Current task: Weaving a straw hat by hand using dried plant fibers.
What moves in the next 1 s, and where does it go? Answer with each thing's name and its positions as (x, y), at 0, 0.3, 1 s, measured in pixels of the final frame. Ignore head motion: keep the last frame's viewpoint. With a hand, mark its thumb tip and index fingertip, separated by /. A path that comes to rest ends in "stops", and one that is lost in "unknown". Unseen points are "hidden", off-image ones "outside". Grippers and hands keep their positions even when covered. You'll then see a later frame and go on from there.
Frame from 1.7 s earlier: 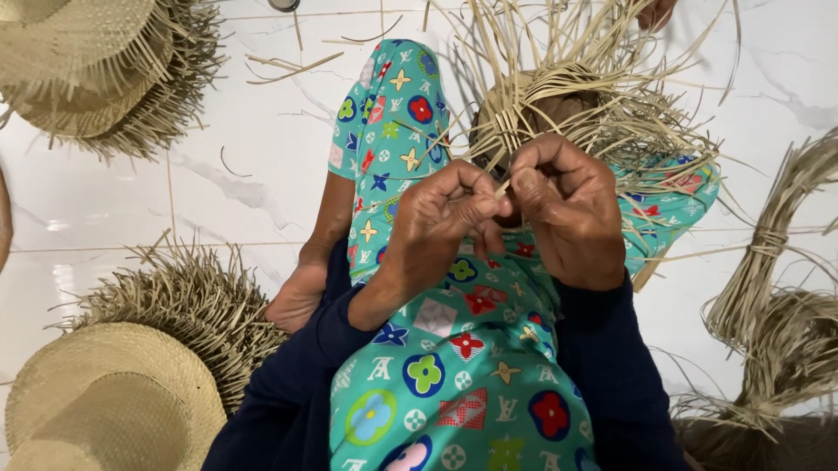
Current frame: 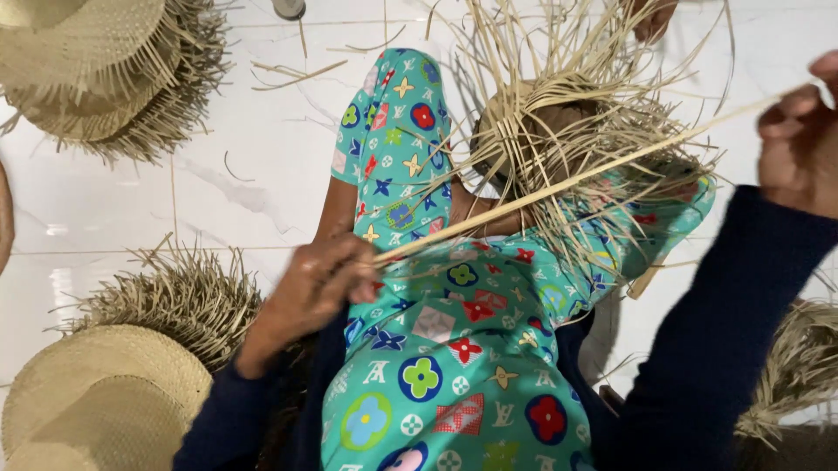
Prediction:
long dried straw strip: (576, 178) (555, 173) hidden
left hand: (373, 269)/(378, 268) (230, 257)/(241, 265) (324, 168)/(339, 144)

